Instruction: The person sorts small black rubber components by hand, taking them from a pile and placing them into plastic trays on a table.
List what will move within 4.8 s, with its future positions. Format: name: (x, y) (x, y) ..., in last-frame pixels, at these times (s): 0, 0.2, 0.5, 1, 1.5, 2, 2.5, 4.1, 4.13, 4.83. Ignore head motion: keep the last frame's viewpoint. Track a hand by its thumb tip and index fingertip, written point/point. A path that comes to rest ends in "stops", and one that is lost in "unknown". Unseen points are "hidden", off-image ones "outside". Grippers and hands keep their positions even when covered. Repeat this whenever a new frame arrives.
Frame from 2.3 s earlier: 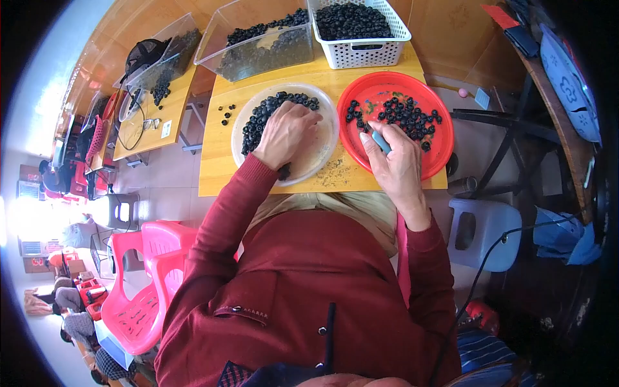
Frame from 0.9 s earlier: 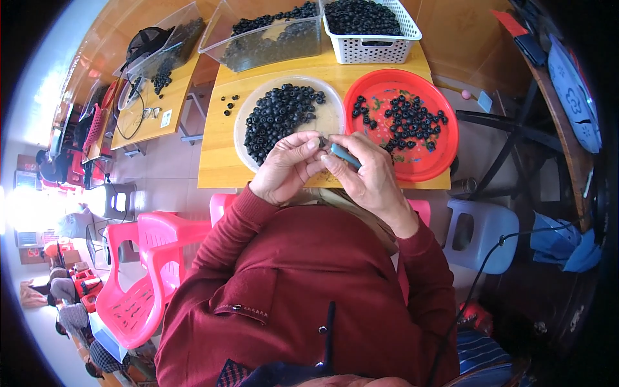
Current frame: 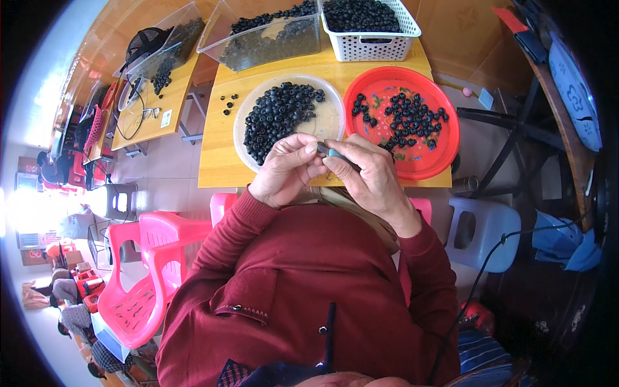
teal-handled trimming knife: (337, 155) (335, 153) (346, 140) (347, 161) (395, 133) (392, 135) (373, 144) (357, 134) (362, 133) (353, 157)
small black rubber component: hidden hidden hidden hidden hidden hidden (316, 118) (326, 154) stops
left hand: (308, 146)/(315, 140) (306, 147)/(313, 141) (305, 148)/(312, 144) (317, 151)/(321, 147) (317, 116)/(316, 102) (318, 109)/(321, 101) (310, 123)/(313, 114) (314, 146)/(319, 144) (314, 149)/(319, 146) (319, 156)/(319, 148)
right hand: (330, 157)/(329, 144) (332, 153)/(330, 142) (342, 142)/(342, 130) (329, 163)/(327, 144) (380, 127)/(389, 114) (377, 129)/(384, 117) (356, 140)/(362, 128) (344, 142)/(344, 132) (349, 139)/(349, 128) (331, 160)/(328, 151)

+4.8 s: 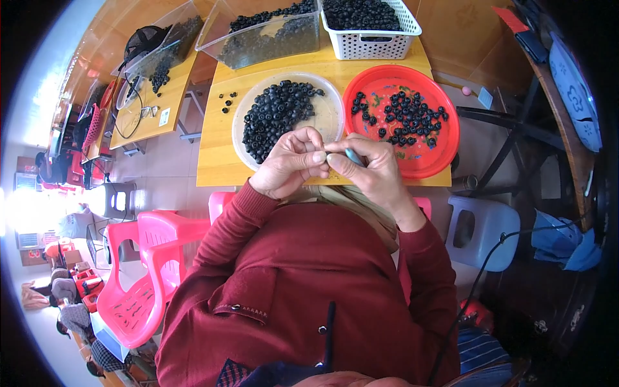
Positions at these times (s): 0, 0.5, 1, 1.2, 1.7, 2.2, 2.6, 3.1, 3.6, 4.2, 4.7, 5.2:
teal-handled trimming knife: (353, 156) (358, 158) (359, 155) (346, 157) (338, 155) (338, 155) (338, 155) (352, 159) (390, 131) (388, 135) (371, 140) (357, 146)
left hand: (319, 154)/(318, 147) (323, 159)/(319, 148) (318, 150)/(312, 143) (314, 144)/(309, 140) (312, 144)/(308, 141) (313, 145)/(308, 141) (312, 147)/(306, 143) (315, 148)/(307, 141) (320, 125)/(315, 119) (318, 101)/(323, 91) (310, 114)/(313, 107) (310, 126)/(315, 118)
right hand: (330, 159)/(328, 150) (331, 162)/(327, 158) (337, 155)/(329, 147) (329, 160)/(330, 139) (329, 159)/(330, 136) (331, 159)/(329, 137) (330, 160)/(329, 138) (331, 160)/(331, 136) (371, 130)/(380, 113) (372, 129)/(381, 116) (356, 138)/(362, 121) (341, 145)/(345, 130)

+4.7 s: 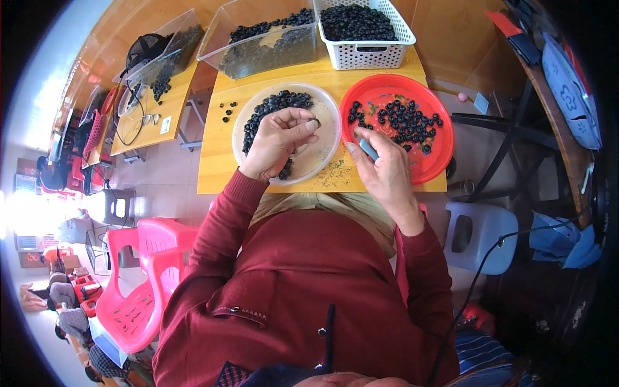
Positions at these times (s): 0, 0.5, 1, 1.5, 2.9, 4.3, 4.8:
teal-handled trimming knife: (368, 148) (353, 153) (340, 150) (340, 154) (359, 154) (337, 157) (343, 148)
small black rubber component: (316, 123) (320, 134) (324, 140) (326, 142) (330, 159) (326, 149) (325, 154)
left hand: (308, 123)/(311, 116) (308, 135)/(313, 127) (312, 139)/(318, 133) (312, 141)/(319, 137) (318, 155)/(327, 151) (312, 149)/(319, 142) (312, 151)/(319, 147)
right hand: (353, 146)/(358, 130) (338, 152)/(342, 138) (336, 153)/(338, 136) (332, 158)/(335, 139) (336, 155)/(336, 159) (332, 165)/(334, 144) (342, 153)/(342, 138)

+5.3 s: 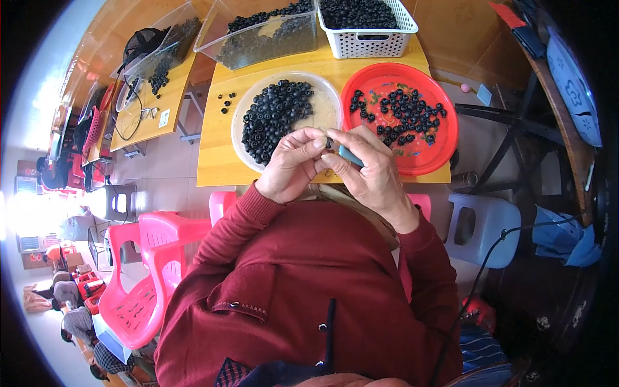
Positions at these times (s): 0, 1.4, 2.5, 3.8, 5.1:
teal-handled trimming knife: (347, 154) (372, 140) (349, 143) (357, 128) (357, 148)
small black rubber component: hidden (321, 118) (318, 127) (322, 141) (328, 145)
left hand: (316, 139)/(322, 135) (317, 121)/(320, 117) (304, 124)/(311, 118) (311, 137)/(320, 136) (317, 141)/(325, 138)
right hand: (330, 156)/(333, 134) (356, 136)/(363, 117) (335, 145)/(341, 127) (350, 131)/(352, 121) (334, 148)/(330, 142)

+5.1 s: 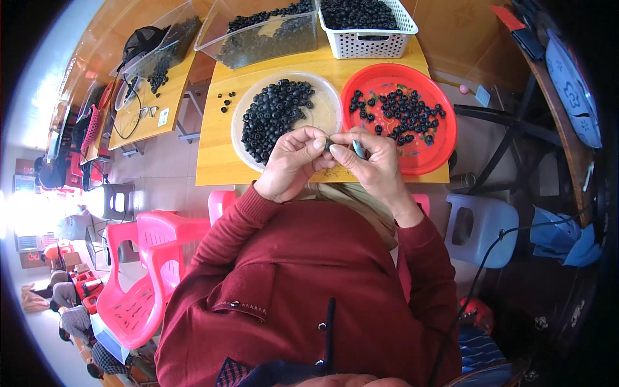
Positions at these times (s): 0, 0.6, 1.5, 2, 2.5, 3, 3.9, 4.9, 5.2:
teal-handled trimming knife: (357, 148) (355, 155) (386, 135) (382, 136) (371, 141) (356, 144) (335, 150) stops
small black rubber component: hidden hidden hidden hidden hidden (315, 128) (320, 140) (319, 142) (318, 145)
left hand: (317, 141)/(325, 138) (323, 139)/(326, 137) (309, 115)/(312, 104) (310, 123)/(308, 115) (307, 128)/(309, 124) (303, 125)/(313, 121) (309, 136)/(318, 135) (306, 139)/(315, 136) (306, 141)/(313, 137)
right hand: (334, 147)/(330, 142) (332, 152)/(336, 137) (366, 126)/(368, 116) (359, 130)/(359, 120) (348, 135)/(348, 127) (339, 142)/(343, 131) (329, 152)/(327, 136) (326, 159)/(325, 136) (325, 159)/(323, 140)

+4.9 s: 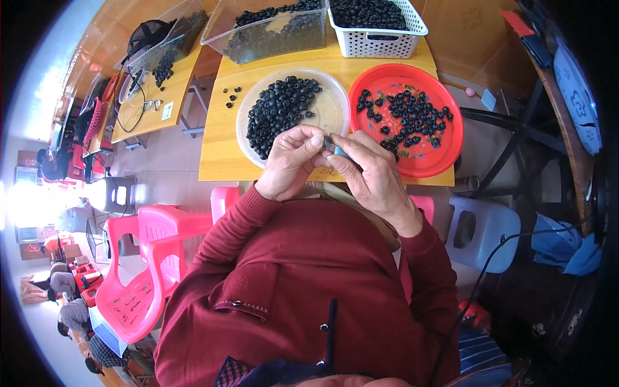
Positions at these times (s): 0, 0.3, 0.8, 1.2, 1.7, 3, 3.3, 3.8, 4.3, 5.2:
teal-handled trimming knife: (339, 151) (339, 152) (351, 141) (358, 148) (393, 137) (371, 141) (362, 143) (355, 144) (344, 144) (366, 127)
small black rubber component: (326, 140) (325, 143) (325, 147) (334, 160) hidden hidden hidden hidden hidden hidden
small black rubber component: hidden hidden hidden hidden hidden (316, 116) (315, 120) (326, 129) (329, 133) (326, 141)
left hand: (313, 138)/(322, 134) (313, 139)/(320, 135) (314, 142)/(322, 139) (325, 154)/(328, 152) (321, 135)/(318, 126) (313, 123)/(315, 113) (304, 121)/(310, 111) (314, 129)/(318, 120) (315, 131)/(324, 125) (313, 139)/(324, 134)
right hand: (332, 158)/(332, 135) (332, 159)/(330, 139) (341, 146)/(343, 130) (336, 154)/(333, 151) (366, 133)/(375, 118) (356, 138)/(361, 122) (348, 142)/(352, 126) (342, 143)/(346, 128) (338, 146)/(340, 130) (359, 131)/(358, 120)

